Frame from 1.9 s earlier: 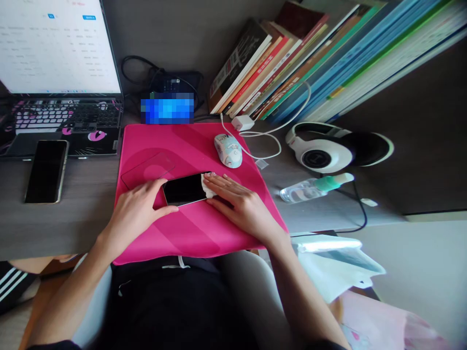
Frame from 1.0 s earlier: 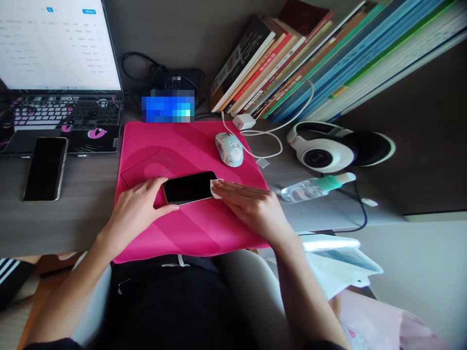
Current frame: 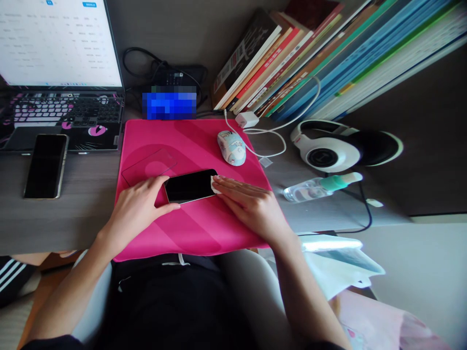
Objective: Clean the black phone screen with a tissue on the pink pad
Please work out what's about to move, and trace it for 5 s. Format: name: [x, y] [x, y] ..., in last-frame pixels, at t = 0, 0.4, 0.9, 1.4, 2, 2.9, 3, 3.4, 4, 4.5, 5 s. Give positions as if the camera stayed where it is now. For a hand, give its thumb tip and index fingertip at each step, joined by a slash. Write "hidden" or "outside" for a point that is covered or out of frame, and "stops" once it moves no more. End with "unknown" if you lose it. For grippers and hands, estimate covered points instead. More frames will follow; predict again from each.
right hand: [224, 194]/[208, 185] [223, 194]/[208, 185] [224, 194]/[208, 184] [223, 194]/[208, 184] [224, 194]/[209, 185] [223, 194]/[208, 184] [222, 195]/[208, 184] [215, 197]/[207, 173] [215, 195]/[208, 172] [218, 193]/[209, 182] [219, 193]/[210, 183]

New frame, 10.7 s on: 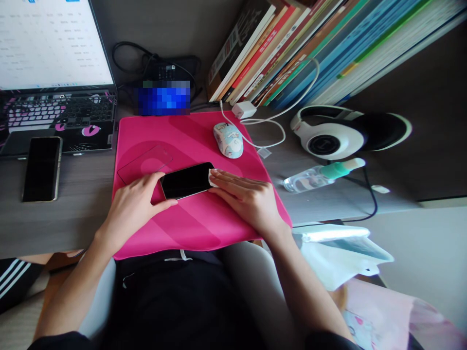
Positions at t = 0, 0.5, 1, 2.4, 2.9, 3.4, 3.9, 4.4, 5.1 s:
white folded tissue: [212, 178] [212, 178] [209, 182] [185, 189] [170, 180] [165, 189] [162, 188] [185, 191] [204, 172]
left hand: [172, 199]/[166, 172] [172, 200]/[165, 173] [171, 197]/[164, 174] [171, 200]/[163, 173] [169, 200]/[163, 175] [166, 200]/[159, 179] [164, 200]/[159, 179] [170, 200]/[162, 173] [171, 199]/[163, 172]
right hand: [216, 188]/[207, 179] [216, 189]/[207, 180] [213, 193]/[203, 187] [189, 213]/[175, 191] [171, 207]/[160, 180] [167, 230]/[155, 192] [164, 219]/[152, 193] [194, 209]/[177, 194] [204, 194]/[197, 166]

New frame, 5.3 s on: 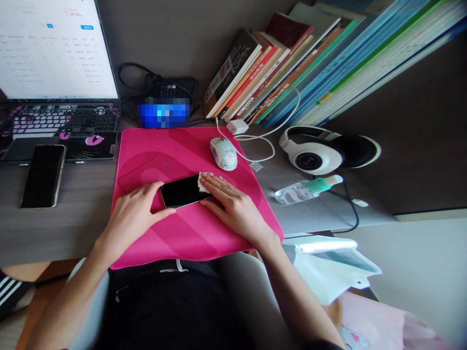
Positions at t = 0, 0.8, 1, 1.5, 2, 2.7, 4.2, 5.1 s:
white folded tissue: [204, 183] [211, 192] [212, 192] [211, 192] [211, 192] [211, 192] [211, 192] [208, 181]
right hand: [204, 202]/[197, 177] [220, 200]/[204, 194] [219, 200]/[204, 194] [218, 199]/[205, 194] [219, 199]/[205, 194] [219, 199]/[205, 194] [218, 199]/[205, 195] [208, 201]/[202, 176]

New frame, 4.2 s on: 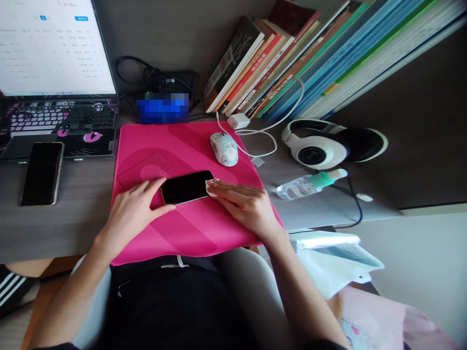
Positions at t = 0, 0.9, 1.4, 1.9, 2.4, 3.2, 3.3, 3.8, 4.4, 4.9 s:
white folded tissue: [210, 188] [207, 177] [212, 183] [213, 186] [210, 184] [215, 193] [213, 194] [201, 178] [189, 181] [188, 196]
right hand: [218, 195]/[204, 191] [208, 198]/[201, 171] [214, 194]/[205, 182] [217, 195]/[208, 190] [214, 196]/[206, 186] [215, 220]/[207, 189] [214, 219]/[207, 190] [198, 205]/[193, 172] [185, 206]/[182, 176] [183, 229]/[179, 194]

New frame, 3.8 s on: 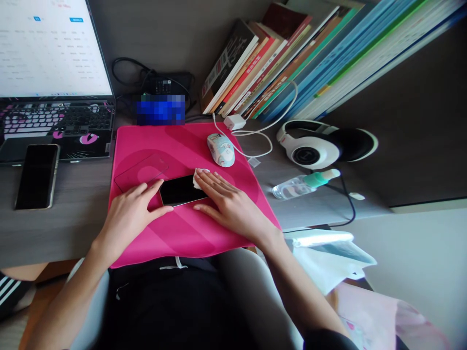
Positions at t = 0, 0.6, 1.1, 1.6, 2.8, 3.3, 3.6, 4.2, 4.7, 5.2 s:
white folded tissue: [198, 180] [186, 183] [185, 198] [168, 188] [178, 197] [204, 188] [205, 185] [204, 181] stops
right hand: [195, 206]/[190, 173] [183, 208]/[179, 178] [181, 231]/[176, 196] [165, 216]/[162, 184] [183, 212]/[171, 201] [210, 197]/[197, 190] [212, 192]/[199, 188] [208, 194]/[198, 177] [204, 198]/[198, 173] [205, 198]/[198, 175]

